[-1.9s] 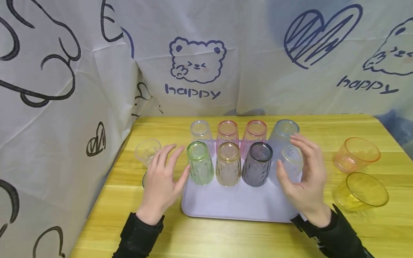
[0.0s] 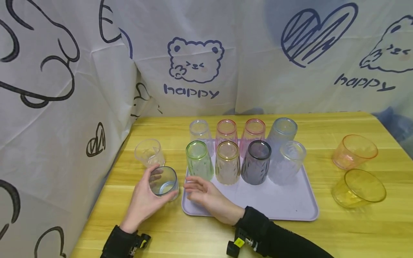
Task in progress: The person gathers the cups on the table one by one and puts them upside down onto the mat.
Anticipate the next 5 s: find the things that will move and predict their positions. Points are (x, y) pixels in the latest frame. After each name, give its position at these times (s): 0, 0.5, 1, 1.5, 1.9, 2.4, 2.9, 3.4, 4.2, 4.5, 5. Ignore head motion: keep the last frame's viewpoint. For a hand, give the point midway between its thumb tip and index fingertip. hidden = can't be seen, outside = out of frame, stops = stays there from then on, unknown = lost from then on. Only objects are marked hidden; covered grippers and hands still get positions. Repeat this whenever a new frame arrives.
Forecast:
blue-gray translucent cup: (165, 184) (164, 184) (176, 187) (192, 178) (206, 174) (208, 174) (206, 179) (200, 188) (196, 192) stops
left hand: (169, 175) (167, 176) (174, 176) (184, 168) (193, 163) (197, 163) (175, 163) (174, 167) (179, 174) (183, 176) (185, 176)
right hand: (186, 183) (191, 180) (203, 174) (212, 166) (212, 163) (213, 164) (207, 172) (194, 184) (190, 189) (197, 188) (202, 189)

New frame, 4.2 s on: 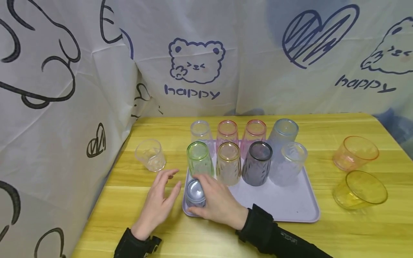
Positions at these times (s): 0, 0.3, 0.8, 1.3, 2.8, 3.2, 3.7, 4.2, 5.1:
clear faceted cup: (150, 155) (150, 155) (150, 155) (150, 155) (150, 155) (152, 156) (154, 156) (153, 164) (155, 166)
left hand: (180, 174) (183, 177) (186, 176) (186, 176) (147, 149) (150, 141) (158, 142) (157, 152) (161, 156)
right hand: (190, 190) (198, 189) (202, 190) (202, 191) (182, 170) (171, 168) (172, 169) (173, 169) (176, 169)

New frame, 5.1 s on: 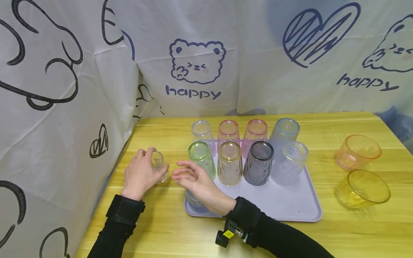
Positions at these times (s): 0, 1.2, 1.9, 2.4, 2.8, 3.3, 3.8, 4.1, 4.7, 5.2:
clear faceted cup: (157, 166) (171, 136) (208, 136) (225, 143) (231, 145) (231, 145) (233, 149) (238, 156) (239, 180) (231, 193)
left hand: (163, 156) (172, 127) (195, 126) (212, 132) (217, 134) (218, 132) (213, 136) (203, 149) (198, 179) (200, 185)
right hand: (177, 169) (203, 147) (235, 134) (237, 132) (235, 136) (235, 137) (237, 140) (239, 148) (230, 177) (222, 188)

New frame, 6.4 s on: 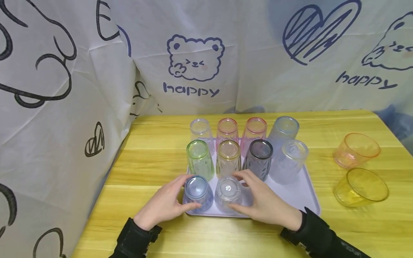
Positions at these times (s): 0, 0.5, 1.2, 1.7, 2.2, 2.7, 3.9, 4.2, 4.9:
yellow translucent cup: (361, 187) (361, 187) (361, 187) (361, 187) (361, 187) (361, 187) (356, 186) (346, 182) (345, 181)
left hand: (198, 186) (198, 187) (200, 187) (197, 185) (210, 167) (267, 158) (319, 173) (319, 173) (315, 178)
right hand: (228, 187) (229, 187) (230, 187) (235, 186) (275, 175) (328, 160) (355, 171) (343, 169) (332, 173)

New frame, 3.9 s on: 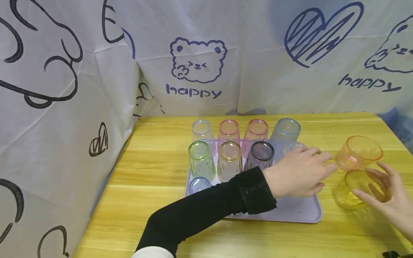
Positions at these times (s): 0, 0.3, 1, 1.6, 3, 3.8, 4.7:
yellow translucent cup: (357, 189) (348, 185) (346, 184) (352, 184) (289, 139) (278, 138) (277, 145)
left hand: (321, 175) (321, 175) (317, 180) (313, 180) (259, 138) (265, 145) (263, 149)
right hand: (358, 173) (346, 172) (334, 175) (336, 177) (292, 131) (280, 130) (276, 134)

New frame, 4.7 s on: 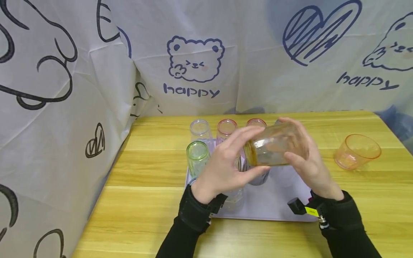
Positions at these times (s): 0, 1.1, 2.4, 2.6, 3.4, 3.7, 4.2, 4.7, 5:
yellow translucent cup: (276, 145) (272, 159) (272, 184) (270, 190) (265, 196) (262, 195) stops
left hand: (262, 149) (256, 146) (233, 172) (230, 181) (227, 190) (227, 190) (223, 188) (216, 187) (215, 186)
right hand: (274, 133) (265, 157) (264, 182) (263, 187) (259, 191) stops

